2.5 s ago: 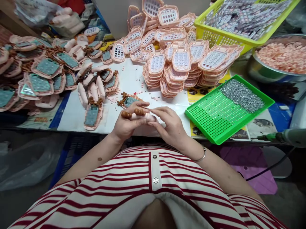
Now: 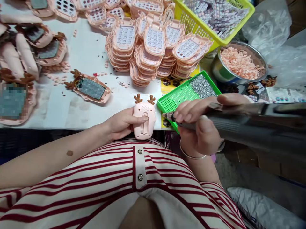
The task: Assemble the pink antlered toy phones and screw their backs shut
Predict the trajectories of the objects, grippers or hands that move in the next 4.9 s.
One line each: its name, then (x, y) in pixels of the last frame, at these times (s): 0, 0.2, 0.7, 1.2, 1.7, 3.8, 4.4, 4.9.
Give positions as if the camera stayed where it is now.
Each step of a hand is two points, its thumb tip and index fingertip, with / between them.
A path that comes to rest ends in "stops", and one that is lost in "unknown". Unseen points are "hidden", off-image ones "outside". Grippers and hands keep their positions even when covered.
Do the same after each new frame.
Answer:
pink antlered toy phone: (144, 120) (145, 120) (144, 119) (143, 122) (144, 120) (140, 114) (144, 114) (142, 108)
grey electric screwdriver: (249, 127) (244, 114) (247, 117) (249, 121) (289, 108) (305, 114) (287, 110) (249, 143)
left hand: (150, 119)/(153, 113) (151, 120)/(154, 109) (152, 119)/(154, 111) (151, 120)/(154, 110) (150, 119)/(152, 110) (142, 105)/(148, 103) (147, 116)/(150, 108) (146, 109)/(149, 102)
right hand: (202, 121)/(188, 117) (184, 109)/(169, 86) unknown

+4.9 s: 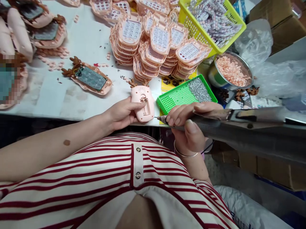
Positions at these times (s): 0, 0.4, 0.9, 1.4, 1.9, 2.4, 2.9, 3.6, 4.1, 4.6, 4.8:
pink antlered toy phone: (143, 104) (143, 104) (143, 105) (144, 105) (144, 108) (143, 107) (142, 106) (143, 102) (144, 103) (125, 105) (118, 101)
grey electric screwdriver: (244, 129) (237, 123) (230, 113) hidden hidden (272, 112) (272, 120) hidden hidden hidden hidden
left hand: (148, 105)/(150, 98) (148, 105)/(150, 98) (143, 106)/(149, 100) (148, 107)/(151, 99) (149, 110)/(150, 101) (148, 109)/(150, 100) (147, 105)/(149, 98) (149, 101)/(149, 95) (149, 102)/(149, 95) (116, 100)/(134, 93) (110, 108)/(124, 97)
right hand: (184, 123)/(190, 112) (187, 116)/(196, 106) (204, 116)/(208, 106) unknown

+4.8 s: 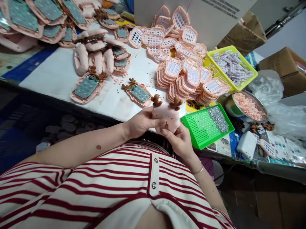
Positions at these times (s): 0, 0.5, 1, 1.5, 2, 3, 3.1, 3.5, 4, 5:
pink antlered toy phone: (166, 117) (82, 127) hidden hidden hidden hidden hidden hidden hidden hidden
antlered phone shell with circuit board: (140, 94) (140, 94) (140, 94) (139, 106) (134, 102) (136, 106) (139, 108) (147, 107) (146, 115) (151, 113)
pink keypad front shell: (193, 76) (193, 76) (193, 76) (206, 76) (166, 91) (154, 110) (151, 110) (148, 110) (152, 115) (153, 109)
left hand: (167, 122)/(170, 115) (86, 134)/(92, 119) (131, 90)/(136, 89) (132, 88)/(144, 89) (124, 76)/(147, 84) (142, 83)/(144, 88) (148, 89)/(146, 88) (160, 96)/(154, 92) (154, 101)/(153, 99) (159, 113)/(156, 105)
right hand: (160, 130)/(160, 122) (147, 114)/(148, 104) (135, 102)/(148, 81) (186, 78)/(202, 75) (163, 101)/(185, 77) (155, 114)/(151, 106) (150, 115)/(149, 103) (143, 119)/(147, 102) (148, 121)/(144, 113) (156, 118)/(156, 107)

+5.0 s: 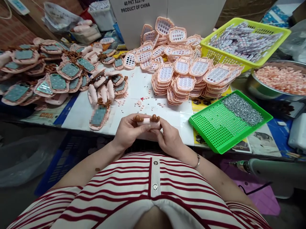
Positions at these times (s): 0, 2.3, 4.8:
grey electric screwdriver: (277, 172) outside (300, 136)
antlered phone shell with circuit board: (147, 125) (174, 134) (178, 140)
left hand: (152, 124)/(150, 116) (175, 130)/(180, 124) (187, 138)/(189, 133)
right hand: (153, 129)/(151, 118) outside/(303, 135) (200, 129)/(200, 126)

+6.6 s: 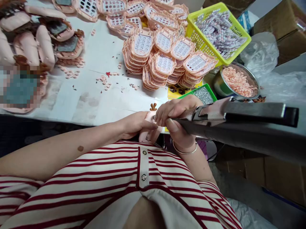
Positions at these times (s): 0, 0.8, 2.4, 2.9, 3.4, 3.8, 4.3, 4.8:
grey electric screwdriver: (239, 130) hidden (247, 137) (252, 145) (267, 119) (266, 120) (254, 138) (242, 142)
antlered phone shell with circuit board: (150, 127) (153, 122) (149, 112) (150, 113) (150, 113) (150, 113) stops
left hand: (159, 128)/(160, 123) (156, 123)/(159, 119) (153, 107)/(157, 103) (155, 110)/(156, 104) (153, 109)/(156, 104) (153, 109)/(156, 104) (154, 107)/(156, 103) (154, 108)/(155, 101)

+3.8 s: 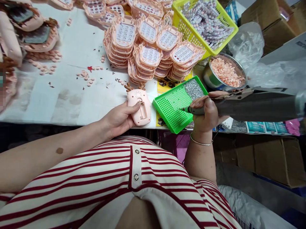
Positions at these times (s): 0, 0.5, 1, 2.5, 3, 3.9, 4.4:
grey electric screwdriver: (253, 107) (242, 125) (230, 129) hidden hidden (250, 151) (250, 151)
antlered phone shell with circuit board: (139, 107) (139, 105) (139, 105) (92, 103) hidden hidden hidden
antlered phone shell with circuit board: (5, 88) (5, 88) (5, 88) (5, 88) (5, 88) (22, 85) (45, 87)
left hand: (142, 103)/(145, 98) (142, 101)/(145, 96) (142, 101)/(143, 95) (80, 108)/(100, 89) outside (1, 65)/(9, 53) outside/(59, 61)
right hand: (209, 96)/(206, 97) (207, 115)/(206, 109) (145, 128)/(152, 120) (97, 122)/(101, 113) (87, 124)/(86, 116) (159, 34)/(159, 30) (141, 28)/(141, 35)

